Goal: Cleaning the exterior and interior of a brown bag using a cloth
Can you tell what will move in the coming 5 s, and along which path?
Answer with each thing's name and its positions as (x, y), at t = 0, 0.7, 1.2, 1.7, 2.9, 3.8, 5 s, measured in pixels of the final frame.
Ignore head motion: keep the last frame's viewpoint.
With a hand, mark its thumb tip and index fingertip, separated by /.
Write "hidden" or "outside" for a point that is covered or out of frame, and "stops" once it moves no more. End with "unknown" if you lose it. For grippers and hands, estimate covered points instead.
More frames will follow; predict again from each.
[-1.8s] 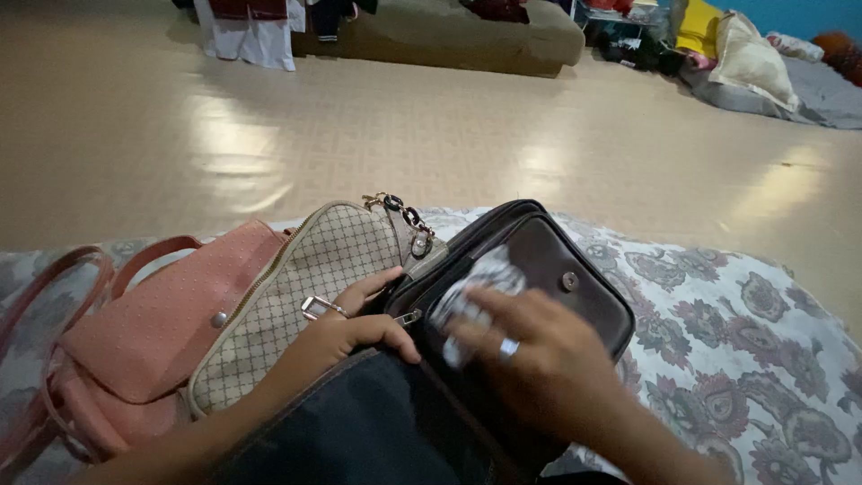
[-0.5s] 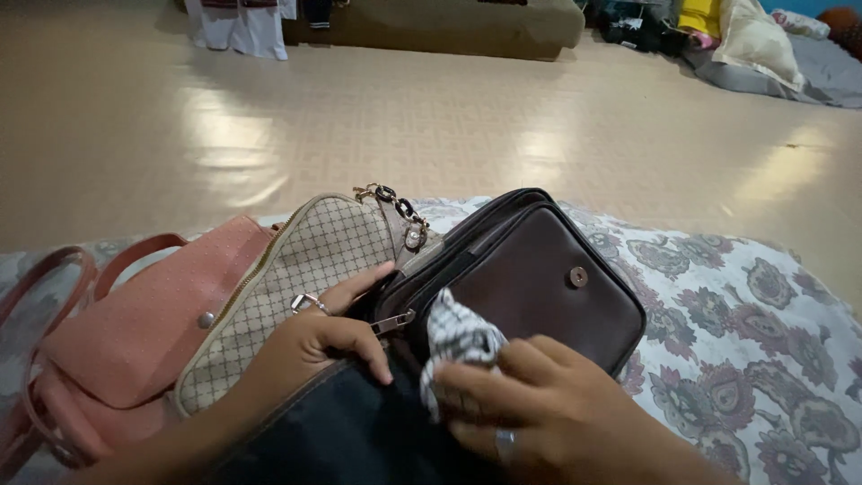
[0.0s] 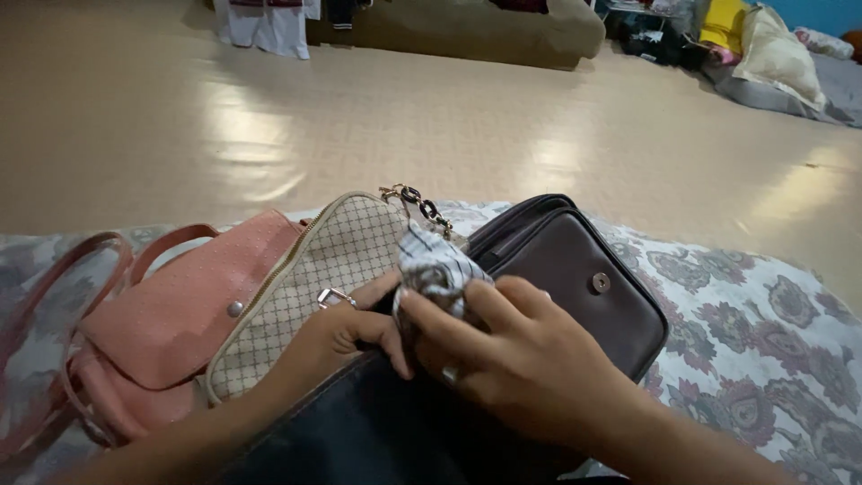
brown leather bag: (539, 321) (515, 345) (513, 346) (514, 345) (490, 331) (493, 332) (507, 319)
white checkered cloth: (434, 273) (501, 200) (524, 200) (495, 219) (447, 419) (567, 402) (462, 341)
left hand: (398, 358)/(395, 369) (405, 371)/(403, 369) (407, 366)/(403, 367) (408, 371)/(404, 370) (365, 315)/(357, 325) (365, 305)/(357, 322) (359, 320)/(355, 334)
right hand: (456, 379)/(446, 363) (504, 230)/(507, 227) (521, 220)/(525, 211) (503, 270)/(482, 245) (483, 478)/(444, 463) (594, 466)/(569, 450) (459, 434)/(435, 390)

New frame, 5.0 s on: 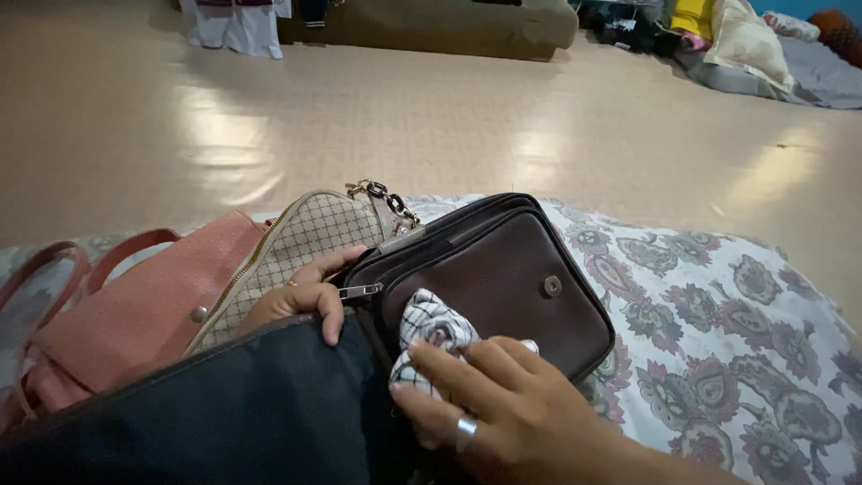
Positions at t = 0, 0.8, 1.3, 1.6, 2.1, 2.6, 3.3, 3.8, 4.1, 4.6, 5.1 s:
brown leather bag: (478, 317) (467, 342) (476, 319) (479, 329) (470, 332) (474, 328) (522, 317) (476, 322) (478, 323) (465, 299) (476, 318)
white checkered cloth: (431, 339) (453, 275) (416, 358) (462, 426) (571, 296) (540, 226) (577, 215) (601, 207) (569, 241) (570, 264) (571, 287)
left hand: (330, 323)/(327, 338) (330, 318)/(332, 337) (343, 331)/(330, 342) (343, 325)/(332, 340) (334, 319)/(327, 339) (359, 329)/(346, 344) (378, 327)/(356, 285) (377, 327)/(357, 286) (378, 331)/(363, 265) (360, 346)/(301, 228) (432, 442)/(438, 394)
right hand: (431, 432)/(405, 390) (472, 341)/(457, 303) (457, 429)/(411, 394) outside/(471, 469) (593, 345)/(565, 325) (564, 251)/(542, 204) (602, 253)/(582, 223) (571, 253)/(576, 242) (569, 258)/(552, 229) (597, 257)/(564, 224) (568, 268)/(541, 231)

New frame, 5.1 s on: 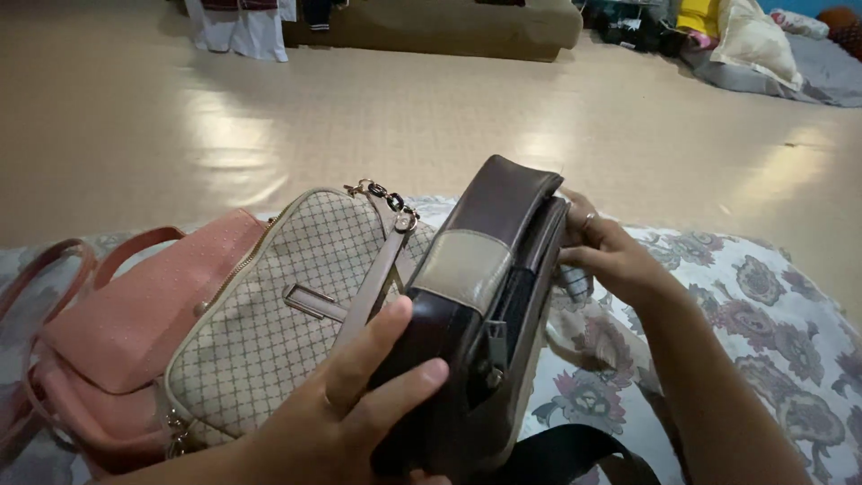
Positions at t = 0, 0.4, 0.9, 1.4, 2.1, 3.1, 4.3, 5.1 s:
brown leather bag: (478, 310) (506, 322) (516, 332) (500, 349) (486, 333) (506, 290) (553, 215) (492, 286)
white checkered cloth: (575, 280) (679, 190) (544, 204) (497, 259) (490, 225) (595, 169) (670, 258) (453, 355)
left hand: (432, 431)/(438, 382) (442, 471)/(465, 417) (433, 419)/(468, 401) (426, 436)/(455, 415) (429, 446)/(460, 431) (366, 331)/(372, 280) (380, 333)/(352, 239) (384, 365)/(407, 293)
right hand: (571, 261)/(545, 224) (630, 270)/(632, 210) (569, 239)/(539, 210) (537, 304)/(488, 282) (535, 254)/(482, 231) (593, 194)/(570, 193) (665, 397)/(694, 333) (399, 408)/(372, 397)

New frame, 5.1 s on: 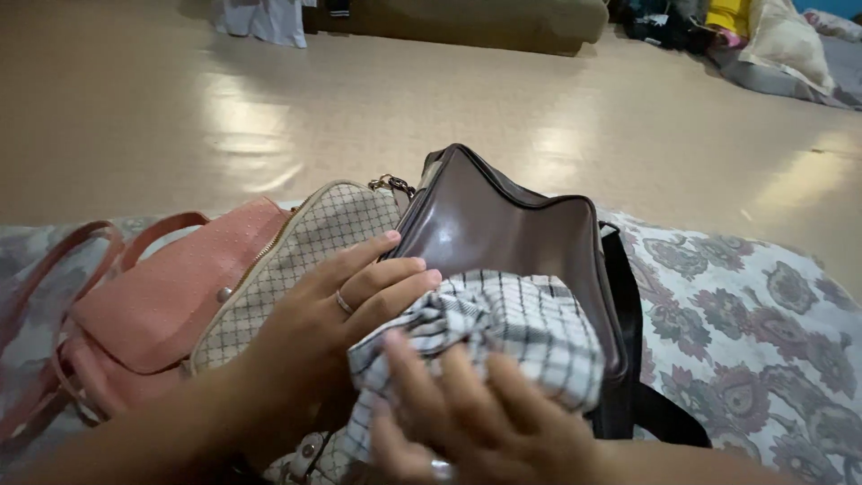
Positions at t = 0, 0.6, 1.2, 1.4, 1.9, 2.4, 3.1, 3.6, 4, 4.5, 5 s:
brown leather bag: (512, 276) (507, 273) (506, 269) (514, 273) (470, 271) (479, 254) (438, 260) (434, 261) (472, 261) (448, 298) (463, 283)
white checkered cloth: (471, 344) (500, 347) (559, 355) (498, 336) (601, 234) (463, 326) (485, 288) (500, 290) (470, 353) (554, 294) (477, 358)
left hand: (402, 352)/(427, 280) (411, 361)/(430, 301) (406, 337)/(428, 303) (421, 363)/(427, 305) (399, 311)/(376, 247) (412, 343)/(397, 273) (383, 312)/(354, 237) (385, 309)/(361, 248) (412, 370)/(402, 318) (426, 439)/(458, 424) (384, 382)/(365, 232)
right hand: (417, 393)/(390, 381) (463, 426)/(446, 397) (490, 448)/(483, 399) (456, 450)/(434, 401) (592, 345)/(605, 269) (449, 444)/(404, 417) (449, 436)/(430, 365) (478, 428)/(464, 339) (488, 443)/(443, 363) (559, 323)/(540, 283) outside/(433, 432)

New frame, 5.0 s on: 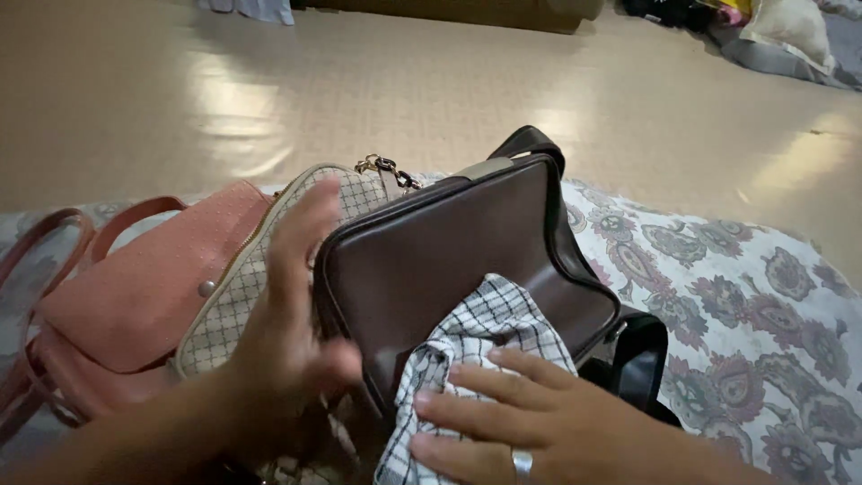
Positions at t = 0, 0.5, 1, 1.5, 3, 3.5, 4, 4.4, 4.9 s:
brown leather bag: (458, 283) (471, 302) (476, 339) (497, 310) (497, 299) (493, 306) (480, 318) (481, 312) (490, 304)
white checkered cloth: (471, 357) (485, 308) (528, 231) (463, 299) (472, 310) (486, 334) (522, 269) (531, 316) (529, 346)
left hand: (373, 391)/(352, 228) (388, 374)/(389, 238) (400, 415)/(416, 254) (403, 391)/(411, 246) (402, 384)/(413, 251) (399, 379)/(413, 251) (400, 370)/(415, 246) (400, 379)/(416, 251) (399, 384)/(418, 255)
right hand: outside/(426, 436) (494, 391)/(468, 287) (516, 271)/(509, 195) (480, 378)/(431, 302) (495, 398)/(445, 323) (497, 413)/(452, 337) (521, 314)/(499, 246) (535, 369)/(501, 339) (565, 420)/(551, 411)

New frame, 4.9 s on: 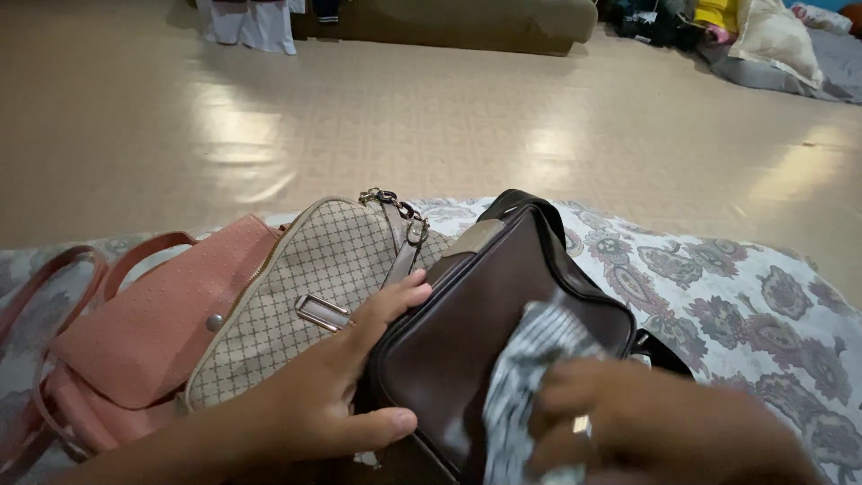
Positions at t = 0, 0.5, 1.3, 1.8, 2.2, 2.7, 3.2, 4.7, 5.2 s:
brown leather bag: (496, 344) (498, 342) (491, 341) (499, 340) (492, 352) (489, 367) (504, 341) (497, 360) (496, 359)
white checkered cloth: (536, 384) (541, 393) (550, 377) (506, 387) (512, 339) (532, 272) (468, 351) (570, 314) (567, 328)
left hand: (405, 430)/(422, 292) (402, 428)/(422, 291) (402, 430)/(422, 294) (406, 432)/(419, 295) (405, 431)/(418, 294) (412, 438)/(421, 291) (416, 446)/(420, 292) stops
right hand: (576, 463)/(561, 452) outside/(561, 476) (578, 424)/(568, 424) (532, 474)/(506, 466) (531, 412)/(489, 354) (529, 323)/(527, 274) (499, 460)/(445, 397) (585, 339)/(567, 320) (571, 350)/(558, 333)

